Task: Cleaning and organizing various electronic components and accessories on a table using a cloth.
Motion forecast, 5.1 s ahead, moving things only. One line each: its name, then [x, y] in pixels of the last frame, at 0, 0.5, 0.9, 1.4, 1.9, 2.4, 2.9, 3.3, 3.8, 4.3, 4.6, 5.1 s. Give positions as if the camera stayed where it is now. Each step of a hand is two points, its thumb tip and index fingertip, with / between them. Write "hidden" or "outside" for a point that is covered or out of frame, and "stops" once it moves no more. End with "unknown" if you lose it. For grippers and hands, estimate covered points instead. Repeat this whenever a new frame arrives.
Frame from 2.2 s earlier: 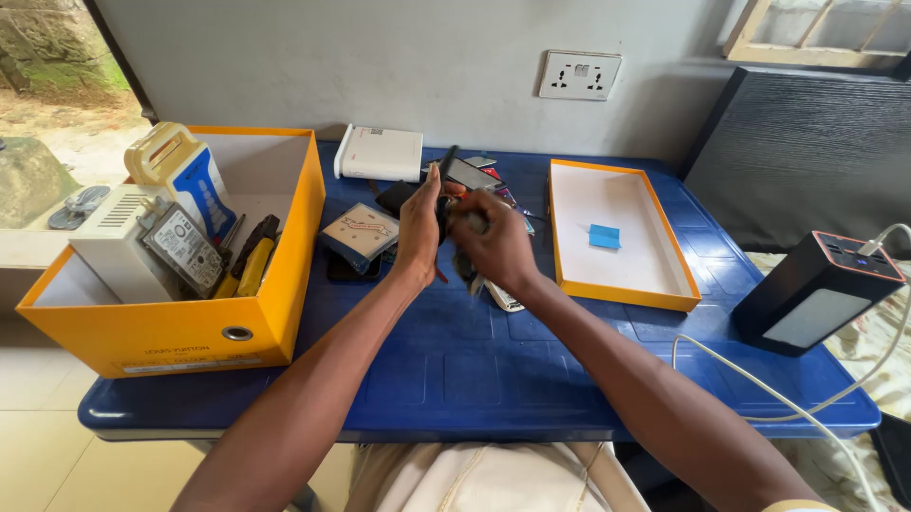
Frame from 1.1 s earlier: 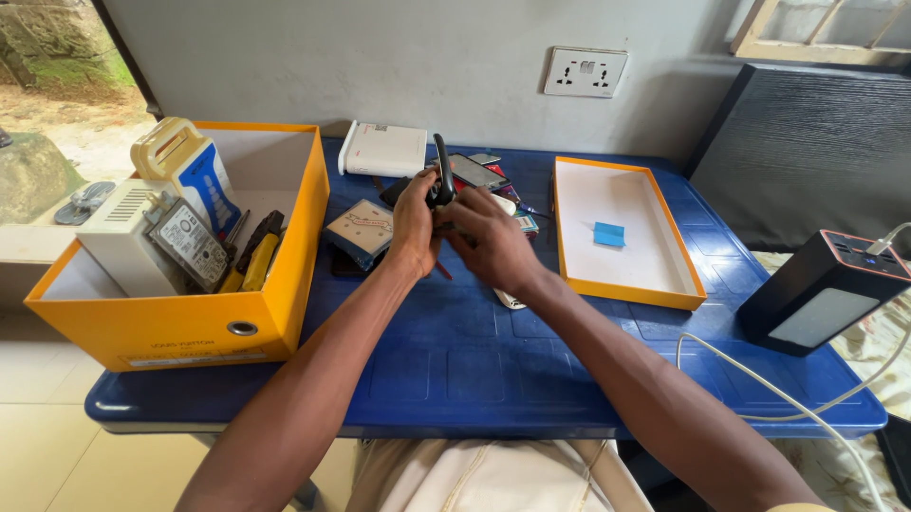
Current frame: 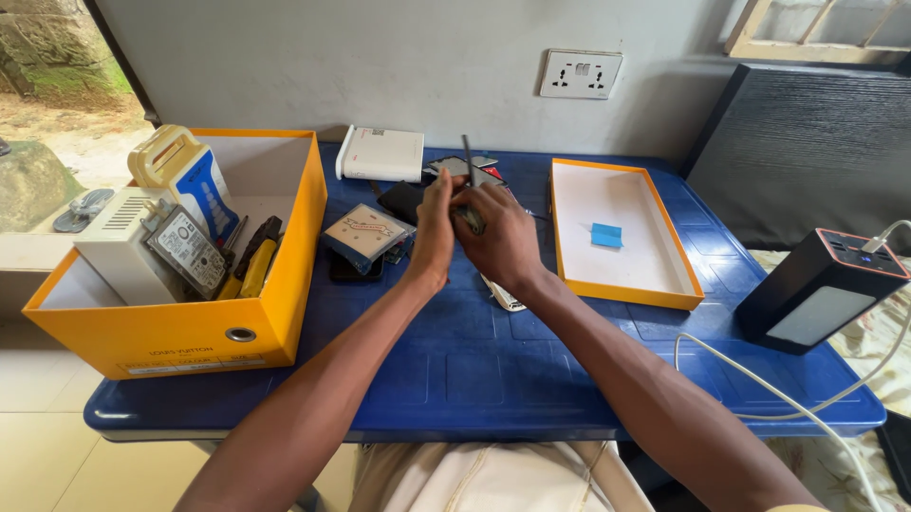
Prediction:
green and yellow patterned cloth: [470, 219] [468, 227] [484, 214] [516, 186] [515, 199] [526, 214] [480, 185] [289, 183] [238, 212] [244, 236] [236, 238] [320, 149]
black gadget with thin arm: [464, 188] [454, 193] [479, 193] [479, 203] [501, 215] [479, 206] [432, 155] [202, 166] [190, 216] [204, 227] [204, 234] [221, 234]
left hand: [441, 172]/[471, 177] [432, 174]/[454, 165] [457, 181]/[473, 171] [459, 182]/[475, 175] [500, 211]/[506, 196] [466, 185]/[465, 177] [438, 182]/[435, 152] [198, 185]/[196, 145] [191, 238]/[165, 209] [187, 252]/[190, 256] [192, 245]/[185, 250] [317, 197]/[300, 159]
right hand: [454, 218]/[456, 204] [456, 235]/[457, 217] [471, 207]/[475, 193] [515, 169]/[520, 156] [500, 186]/[527, 159] [512, 170]/[501, 167] [473, 124]/[472, 133] [228, 139]/[228, 116] [196, 183]/[217, 182] [196, 197]/[216, 190] [183, 190]/[194, 174] [283, 109]/[321, 102]

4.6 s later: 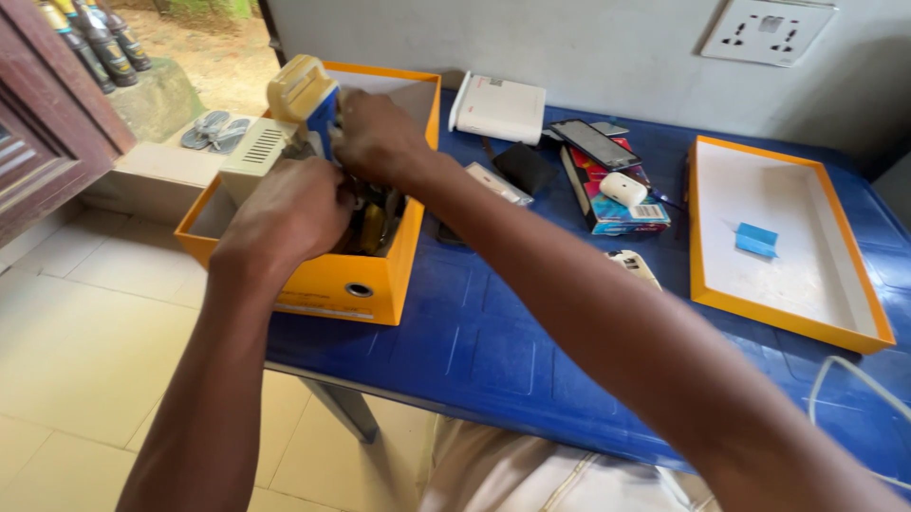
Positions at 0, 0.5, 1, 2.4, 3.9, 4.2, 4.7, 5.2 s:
green and yellow patterned cloth: [373, 192] [509, 112] [739, 131] [691, 191] [605, 252] [620, 243] [740, 179] [747, 167]
black gadget with thin arm: [349, 185] [372, 189] [403, 193] stops
white socket in blue plastic packet: [494, 186] [494, 186] [494, 186] [494, 186] [520, 205] [552, 191] [647, 187] [637, 202]
left hand: [343, 197]/[333, 201] [490, 168]/[478, 120] [688, 154]/[689, 109] [670, 251]/[666, 243] [520, 196]/[506, 183] [565, 173]/[526, 143] [658, 172]/[627, 145] [659, 189]/[669, 178]
right hand: [335, 134]/[344, 117] [486, 59]/[522, 54] [730, 126]/[767, 79] [677, 177]/[692, 160] [593, 224]/[570, 231] [616, 209]/[597, 216] [705, 174]/[735, 135] [732, 173]/[770, 141]

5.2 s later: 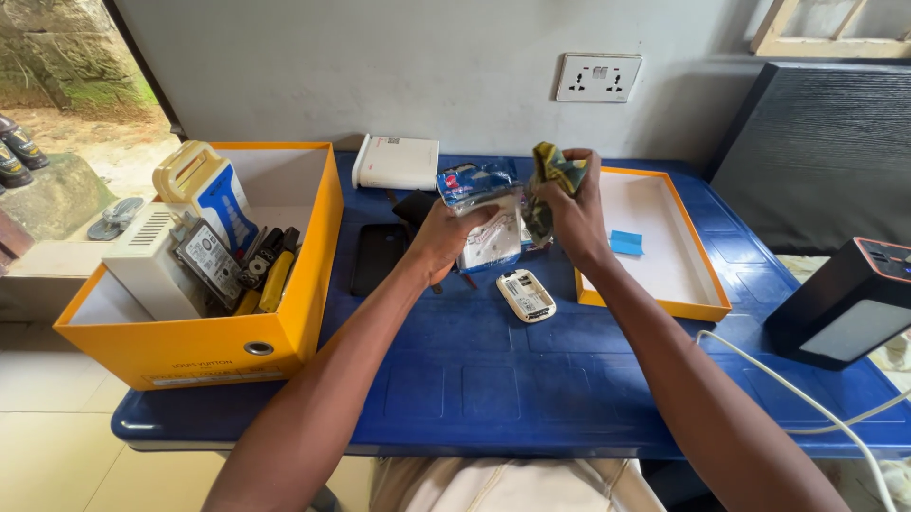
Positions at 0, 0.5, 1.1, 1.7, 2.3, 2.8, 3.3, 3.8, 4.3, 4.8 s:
green and yellow patterned cloth: [551, 182] [495, 204] [491, 209] [475, 218] [495, 213] [521, 186] [491, 202] [468, 229] [513, 191] [464, 239]
white socket in blue plastic packet: [487, 223] [487, 232] [495, 239] [501, 183] [485, 195] [495, 212] [478, 196] [466, 178] [474, 197] [456, 183]
left hand: [493, 211]/[502, 200] [503, 229]/[505, 213] [505, 231]/[509, 200] [498, 240]/[498, 214] [505, 224]/[507, 195] [473, 173]/[495, 173] [447, 161]/[478, 167] [436, 158]/[469, 154] [429, 157]/[460, 157] [418, 152]/[453, 152]
right hand: [541, 189]/[561, 160] [516, 213]/[491, 187] [511, 217]/[482, 187] [487, 234]/[459, 206] [512, 226]/[488, 196] [546, 212]/[519, 178] [516, 219]/[484, 195] [480, 245]/[456, 207] [532, 215]/[506, 174] [482, 255]/[449, 230]

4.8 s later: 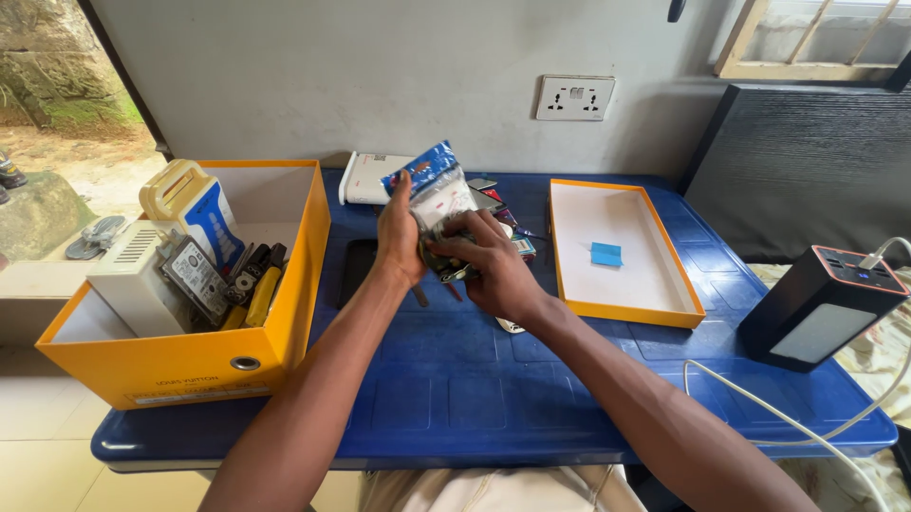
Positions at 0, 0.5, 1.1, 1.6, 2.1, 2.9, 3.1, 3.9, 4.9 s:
green and yellow patterned cloth: [447, 256] [484, 219] [447, 253] [476, 230] [493, 217] [494, 225] [495, 234] [468, 235] [463, 249]
white socket in blue plastic packet: [438, 202] [455, 217] [426, 199] [431, 202] [439, 217] [438, 218] [419, 204] [443, 197] [456, 200]
left hand: [402, 172]/[437, 172] [419, 180]/[448, 183] [376, 177]/[411, 170] [386, 174]/[410, 171] [403, 172]/[425, 176] [403, 176]/[427, 180] [377, 170]/[402, 170] [429, 184]/[452, 186] [426, 176]/[477, 193]
right hand: [464, 271]/[432, 247] [501, 236]/[468, 206] [468, 268]/[440, 240] [500, 242]/[465, 213] [483, 228]/[482, 203] [478, 230]/[484, 211] [481, 243]/[480, 219] [470, 253]/[462, 214] [462, 256]/[445, 227]

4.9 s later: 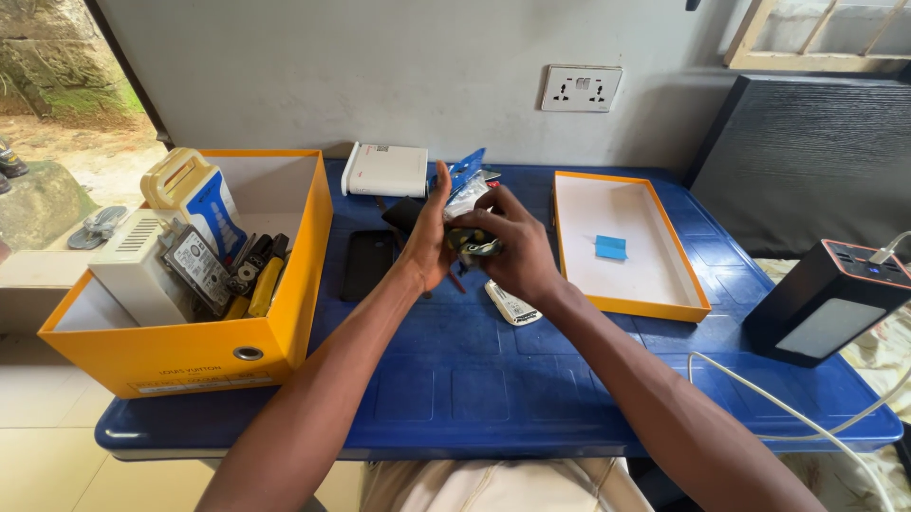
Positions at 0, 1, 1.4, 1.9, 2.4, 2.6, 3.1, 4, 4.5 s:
green and yellow patterned cloth: [471, 242] [491, 224] [482, 230] [493, 216] [451, 261] [486, 222] [449, 274] [454, 269] [517, 218]
white socket in blue plastic packet: [464, 192] [477, 241] [473, 247] [460, 224] [430, 206] [438, 213] [420, 194] [432, 196] [443, 198]
left hand: [434, 168]/[484, 185] [452, 175]/[488, 189] [448, 177]/[486, 190] [412, 170]/[455, 178] [368, 178]/[411, 168] [380, 185]/[422, 178] [354, 172]/[390, 156] [413, 184]/[432, 182] [425, 184]/[437, 180]
right hand: [470, 249]/[454, 219] [505, 232]/[483, 207] [492, 238]/[474, 212] [514, 236]/[487, 203] [470, 282]/[439, 246] [505, 235]/[480, 210] [440, 290]/[444, 253] [447, 273]/[452, 247] [509, 205]/[501, 196]

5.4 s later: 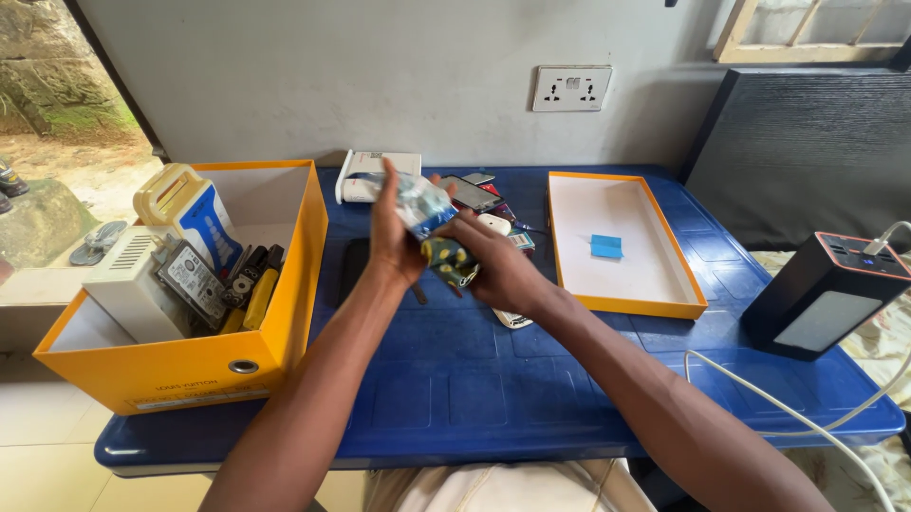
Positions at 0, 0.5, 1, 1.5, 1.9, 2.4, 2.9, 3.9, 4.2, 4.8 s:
green and yellow patterned cloth: [448, 259] [498, 201] [440, 268] [448, 264] [450, 267] [459, 264] [475, 231] [500, 214] [492, 227] [485, 228]
white socket in blue plastic packet: [420, 203] [433, 208] [424, 201] [428, 201] [424, 197] [441, 195] [461, 210] [462, 217] [465, 240] [458, 239]
left hand: [385, 158]/[430, 171] [412, 167]/[426, 144] [396, 165]/[418, 147] [395, 164]/[424, 148] [360, 169]/[443, 166] [380, 173]/[465, 178] [429, 182]/[483, 188] [426, 175]/[485, 185] [445, 199]/[498, 227] [422, 188]/[494, 205]
right hand: [449, 286]/[434, 238] [507, 221]/[504, 180] [463, 275]/[432, 251] [461, 270]/[440, 242] [458, 275]/[441, 240] [462, 275]/[446, 238] [464, 244]/[470, 201] [487, 232]/[496, 186] [483, 225]/[492, 193] [483, 230]/[485, 195]

